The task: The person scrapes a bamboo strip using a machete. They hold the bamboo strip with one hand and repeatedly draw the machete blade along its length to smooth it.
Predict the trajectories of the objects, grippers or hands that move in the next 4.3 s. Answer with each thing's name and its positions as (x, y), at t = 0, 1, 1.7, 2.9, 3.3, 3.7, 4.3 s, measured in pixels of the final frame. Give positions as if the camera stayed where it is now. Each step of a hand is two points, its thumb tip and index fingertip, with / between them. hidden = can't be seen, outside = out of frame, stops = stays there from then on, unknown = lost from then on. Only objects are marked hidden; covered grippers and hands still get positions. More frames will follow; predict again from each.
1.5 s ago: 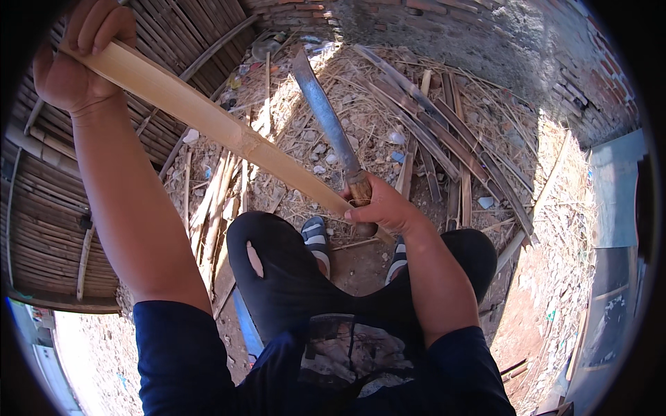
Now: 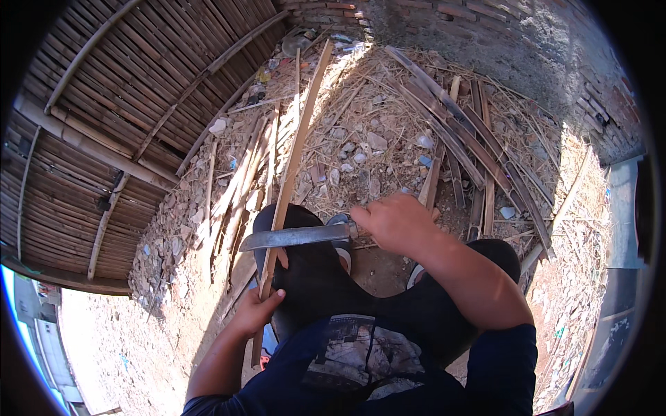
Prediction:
long pale bamboo strip: (285, 198) (323, 188) (349, 214) (342, 206) (346, 208) (362, 220) (351, 196)
machete with wooden handle: (317, 234) (330, 219) (342, 182) (382, 146) (381, 140) (441, 107) (346, 193)
left hand: (282, 293)/(276, 303) (290, 315)/(276, 322) (282, 316)/(277, 328) (264, 330)/(264, 345) (264, 332)/(263, 343) (264, 339)/(261, 346) (271, 326)/(274, 342)
right hand: (373, 228)/(370, 215) (392, 216)/(387, 201) (402, 202)/(399, 187) (428, 171)/(428, 157) (428, 170)/(428, 154) (450, 147)/(459, 139) (403, 205)/(404, 186)

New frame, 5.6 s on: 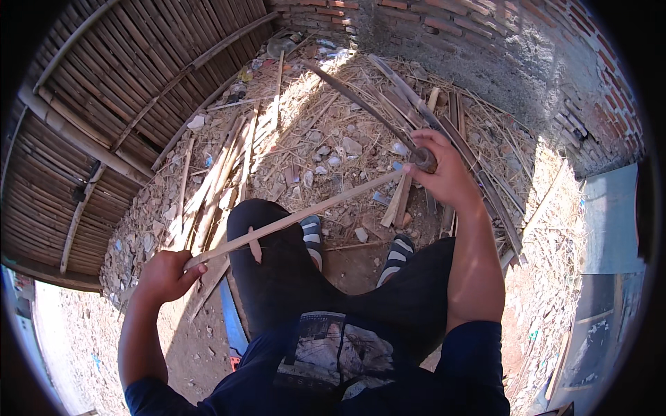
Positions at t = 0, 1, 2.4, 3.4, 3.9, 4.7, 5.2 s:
long pale bamboo strip: (297, 217) (330, 88) (327, 182) (320, 168) (348, 180) (324, 192) (320, 190)
machete with wooden handle: (377, 114) (389, 101) (309, 222) (303, 230) (304, 239) (364, 132) (338, 166)
left hand: (206, 269)/(185, 271) (412, 225)/(401, 189) (257, 312)/(246, 318) (260, 303)/(247, 309) (278, 308)/(261, 307) (252, 316)/(243, 326) (252, 319)/(239, 322)
right hand: (409, 170)/(417, 150) (399, 165)/(405, 152) (371, 211)/(369, 198) (361, 233)/(356, 215) (356, 230)/(354, 216) (392, 180)/(393, 164) (387, 197)/(385, 181)

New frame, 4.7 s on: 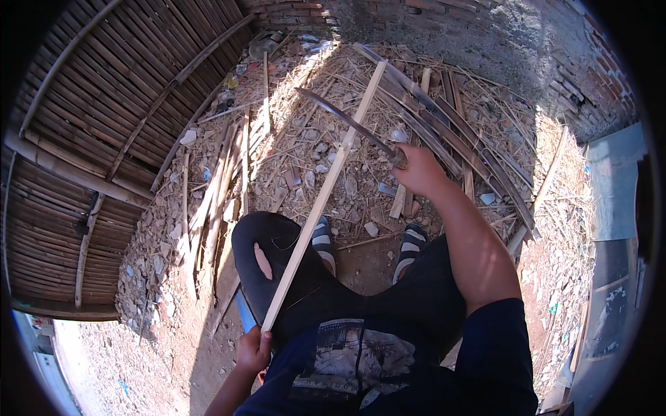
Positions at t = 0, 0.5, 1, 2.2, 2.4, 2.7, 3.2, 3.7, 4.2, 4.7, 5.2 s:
long pale bamboo strip: (325, 194) (320, 192) (318, 194) (303, 194) (304, 186) (271, 185) (259, 159) (286, 135) (294, 136) (275, 136) (275, 130)
machete with wooden handle: (357, 127) (335, 167) (332, 160) (323, 196) (338, 156) (356, 119) (332, 138) (335, 121) (325, 103) (319, 104) (348, 124)
left hand: (271, 332)/(263, 341) (270, 334)/(258, 337) (266, 333)/(253, 332) (255, 335)/(244, 335) (249, 324)/(237, 325) (214, 281)/(198, 280) (206, 157)/(200, 140) (253, 120)/(258, 109) (280, 114)/(292, 106) (150, 187)/(169, 115) (147, 100)/(209, 80)
right hand: (393, 173)/(392, 156) (390, 192)/(386, 176) (386, 187)/(386, 170) (371, 209)/(369, 188) (383, 188)/(385, 167) (388, 174)/(398, 153) (359, 188)/(369, 168) (350, 178)/(356, 158) (338, 162)/(346, 152) (334, 161)/(342, 153) (360, 171)/(377, 163)

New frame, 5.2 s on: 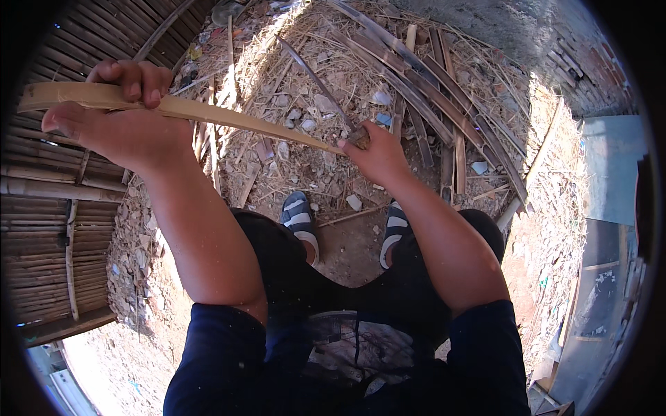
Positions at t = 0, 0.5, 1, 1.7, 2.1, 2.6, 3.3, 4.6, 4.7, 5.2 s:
long pale bamboo strip: (224, 116) (214, 125) (220, 122) (243, 113) (246, 114) (253, 108) (240, 121) (198, 127) (195, 128) (201, 132)
machete with wooden handle: (325, 92) (341, 111) (336, 162) (367, 173) (357, 181) (314, 123) (324, 140) (326, 142) (329, 146) (286, 118)
left hand: (49, 137)/(117, 79) (88, 93)/(103, 101) (110, 84)/(123, 98) (130, 63)/(137, 85) (124, 69)/(137, 89) (116, 64)/(139, 92) (93, 110)/(132, 123) (137, 120)/(151, 137) (126, 105)/(148, 124) (57, 163)/(117, 136)
right hand: (341, 148)/(361, 136) (341, 161)/(356, 156) (348, 200)/(358, 188) (365, 200)/(373, 197) (356, 208)/(366, 201) (334, 179)/(345, 166) (346, 189)/(354, 170) (336, 195)/(344, 182) (343, 189)/(353, 177) (320, 183)/(330, 161)

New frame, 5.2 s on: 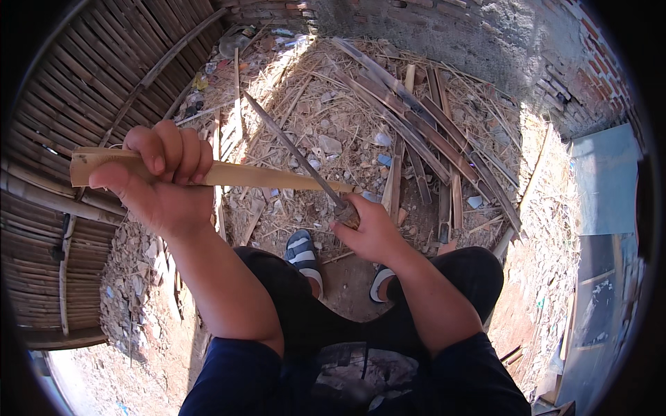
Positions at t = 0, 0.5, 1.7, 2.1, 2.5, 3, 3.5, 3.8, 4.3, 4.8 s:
long pale bamboo strip: (245, 176) (247, 174) (251, 175) (241, 171) (224, 171) (235, 188) (256, 141) (340, 87) (460, 82) (352, 93)
machete with wooden handle: (304, 162) (327, 186) (318, 188) (310, 178) (341, 191) (352, 132) (327, 84) (382, 74) (505, 95) (499, 68)
left hand: (85, 184)/(154, 167) (82, 185)/(140, 173) (76, 180)/(130, 168) (78, 177)/(136, 163) (82, 174)/(140, 163) (84, 226)/(174, 205) (110, 98)/(213, 90) (261, 101)/(241, 11) (380, 181)/(365, 163) (306, 153)/(282, 166)
right hand: (335, 225)/(343, 204) (341, 229)/(346, 212) (331, 233)/(339, 221) (328, 229)/(333, 214) (345, 225)/(354, 214) (314, 202)/(321, 192) (311, 171)/(320, 158) (343, 151)/(359, 146) (443, 125)/(445, 135) (483, 141)/(497, 135)

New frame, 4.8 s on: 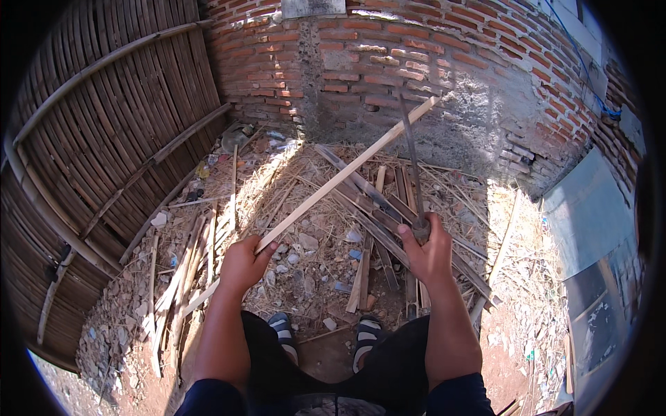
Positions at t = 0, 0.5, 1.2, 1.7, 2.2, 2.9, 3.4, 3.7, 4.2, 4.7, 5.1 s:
long pale bamboo strip: (310, 202) (271, 240) (269, 319) (262, 334) (266, 332) (253, 337) (251, 343) (251, 343) (251, 331) (257, 327) (258, 324)
machete with wooden handle: (413, 166) (384, 184) (284, 298) (283, 298) (286, 274) (363, 209) (314, 254) (320, 247) (297, 277) (305, 262) (302, 278)
left hand: (277, 245)/(260, 253) (242, 269)/(229, 273) (236, 391)/(232, 403) (239, 399)/(228, 409) (240, 402)/(226, 405) (231, 406)/(220, 404) (227, 404)/(222, 400) (227, 404)/(221, 401) (228, 402)/(225, 401) (229, 397)/(225, 397) (228, 392)/(223, 392)
right hand: (402, 226)/(418, 219) (384, 220)/(395, 217) (331, 306)/(327, 291) (330, 310)/(327, 295) (326, 301)/(327, 286) (377, 249)/(393, 231) (331, 294)/(339, 283) (333, 295)/(337, 286) (326, 311)/(329, 298) (330, 302)/(333, 293) (333, 312)/(336, 302)

